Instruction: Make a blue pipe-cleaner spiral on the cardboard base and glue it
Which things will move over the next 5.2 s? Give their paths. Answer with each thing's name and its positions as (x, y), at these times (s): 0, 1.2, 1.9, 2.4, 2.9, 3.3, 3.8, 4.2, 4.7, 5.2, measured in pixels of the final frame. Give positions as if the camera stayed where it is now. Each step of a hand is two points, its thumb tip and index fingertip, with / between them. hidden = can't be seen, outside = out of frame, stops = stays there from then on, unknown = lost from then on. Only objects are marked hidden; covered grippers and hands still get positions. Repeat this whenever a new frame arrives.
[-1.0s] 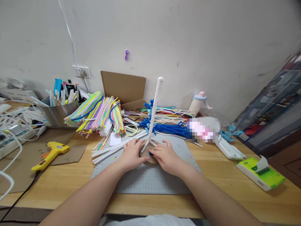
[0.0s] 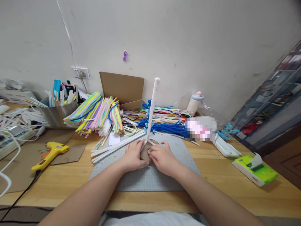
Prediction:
left hand: (146, 162)/(145, 141) (152, 166)/(153, 150) (154, 158)/(154, 153) (148, 152)/(152, 152) (149, 155)/(153, 152) (149, 156)/(153, 151) (153, 172)/(152, 149) (154, 175)/(150, 149) (154, 172)/(151, 148) (151, 164)/(150, 148)
right hand: (151, 155)/(149, 158) (155, 160)/(147, 155) (163, 155)/(159, 147) (161, 159)/(154, 154) (164, 153)/(159, 145) (165, 147)/(157, 143) (156, 158)/(155, 137) (155, 159)/(157, 139) (155, 160)/(158, 138) (155, 160)/(159, 137)

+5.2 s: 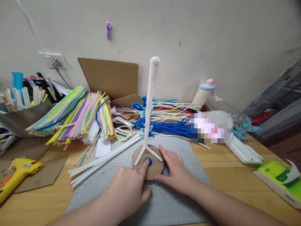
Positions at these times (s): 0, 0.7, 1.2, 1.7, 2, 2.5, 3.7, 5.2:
left hand: (150, 189)/(148, 161) (147, 190)/(150, 161) (144, 187)/(149, 162) (144, 188)/(149, 162) (143, 186)/(150, 162) (142, 190)/(149, 161) (142, 189)/(148, 160) (136, 168)/(144, 157)
right hand: (155, 178)/(159, 145) (154, 179)/(160, 144) (155, 178)/(159, 144) (155, 178)/(159, 144) (155, 178)/(160, 144) (156, 176)/(159, 145) (155, 178)/(155, 147) (166, 161)/(159, 155)

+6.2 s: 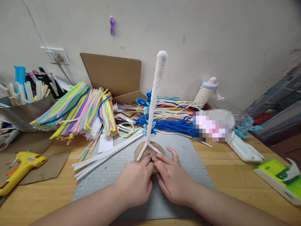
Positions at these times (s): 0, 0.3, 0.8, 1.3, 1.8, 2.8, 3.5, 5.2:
left hand: (149, 179)/(156, 167) (148, 179)/(155, 167) (129, 156)/(135, 151) (130, 153)/(136, 150) (142, 159)/(143, 165) (134, 150)/(137, 155) (113, 135)/(106, 150) outside
right hand: (159, 175)/(150, 167) (159, 176)/(150, 166) (155, 170)/(149, 154) (153, 169)/(148, 159) (154, 167)/(148, 161) (156, 161)/(148, 164) (156, 164)/(147, 163) (153, 170)/(146, 162)

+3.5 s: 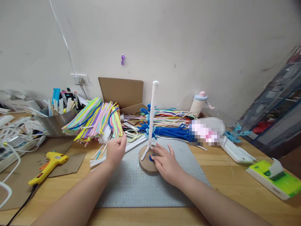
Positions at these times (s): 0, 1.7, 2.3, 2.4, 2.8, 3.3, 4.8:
yellow hot glue gun: (51, 164) (51, 164) (51, 164) (51, 164) (56, 159) (43, 160) (122, 162)
translucent glue stick: hidden hidden (133, 180) (131, 179) (142, 170) (143, 170) (149, 173)
left hand: (124, 135)/(118, 146) (65, 80)/(60, 77) (113, 181)/(115, 182) (117, 185)/(119, 185) (73, 158)/(63, 161) (52, 166)/(41, 170) (119, 178)/(113, 174)
right hand: (156, 159)/(150, 160) (154, 164)/(148, 158) (156, 162)/(148, 157) (151, 173)/(143, 163) (151, 174)/(142, 170) (150, 174)/(141, 170) (149, 178)/(149, 183)

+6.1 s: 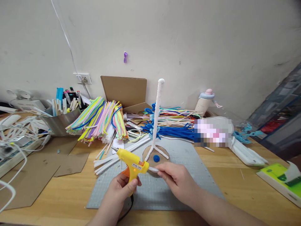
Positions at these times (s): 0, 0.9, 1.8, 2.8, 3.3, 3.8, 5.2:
yellow hot glue gun: (133, 165) (188, 162) (201, 165) stops
translucent glue stick: (157, 171) (204, 171) (205, 173) hidden hidden hidden (262, 198)
blue pipe cleaner: hidden hidden hidden hidden hidden (200, 151) (81, 147)
left hand: (140, 179)/(140, 180) (190, 188)/(185, 167) (95, 194)/(101, 187) (137, 185)/(145, 179) (133, 176)/(140, 176) (137, 171)/(143, 166) (86, 154)/(88, 150)
right hand: (159, 173)/(154, 174) (199, 171)/(200, 174) (203, 174)/(205, 179) (169, 130)/(168, 130) (167, 115)/(165, 115) (187, 152)/(189, 159) (173, 178)/(180, 191)

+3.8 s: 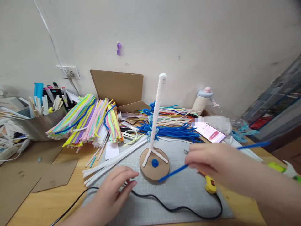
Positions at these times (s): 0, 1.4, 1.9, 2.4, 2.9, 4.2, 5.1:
blue pipe cleaner: (207, 159) (53, 169) (114, 180) (113, 178) (114, 181) outside outside
blue pipe cleaner: hidden hidden hidden hidden (170, 123) outside outside
left hand: (134, 184)/(141, 177) (61, 180)/(67, 170) (139, 180)/(143, 184) (137, 179)/(143, 179) (138, 182)/(145, 183) outside (167, 222)/outside
right hand: (191, 159)/(194, 168) (177, 190)/(184, 206) (189, 130)/(185, 130) (166, 131)/(167, 129) (167, 124)/(166, 124) outside outside

